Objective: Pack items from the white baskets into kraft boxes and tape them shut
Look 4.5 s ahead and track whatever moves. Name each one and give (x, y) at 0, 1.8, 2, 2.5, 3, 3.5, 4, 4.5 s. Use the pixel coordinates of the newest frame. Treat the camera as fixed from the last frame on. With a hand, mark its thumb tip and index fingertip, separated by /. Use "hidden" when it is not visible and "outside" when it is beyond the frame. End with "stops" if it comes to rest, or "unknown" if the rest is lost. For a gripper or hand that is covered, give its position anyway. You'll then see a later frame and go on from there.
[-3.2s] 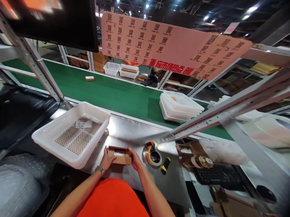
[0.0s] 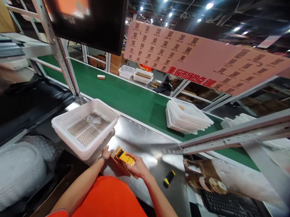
small kraft box: (119, 166) (130, 164) (129, 161) (128, 156) (129, 156) stops
yellow tape dispenser: (126, 160) (150, 167) stops
white shipping label: (94, 119) (94, 119) (94, 119) (100, 118) (105, 116) (135, 153) (130, 149) (124, 148)
left hand: (115, 149)/(113, 151) (131, 162)/(122, 169) (115, 129)/(110, 131) unknown
right hand: (127, 165)/(124, 155) (139, 150)/(141, 145) unknown

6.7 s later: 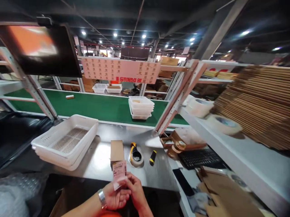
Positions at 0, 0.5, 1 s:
white shipping label: (120, 174) (114, 148) (116, 149)
left hand: (126, 179)/(128, 188) (102, 161)/(102, 165) (108, 162)/(110, 161)
right hand: (124, 176)/(125, 181) (115, 149)/(118, 154) (120, 151)/(120, 154)

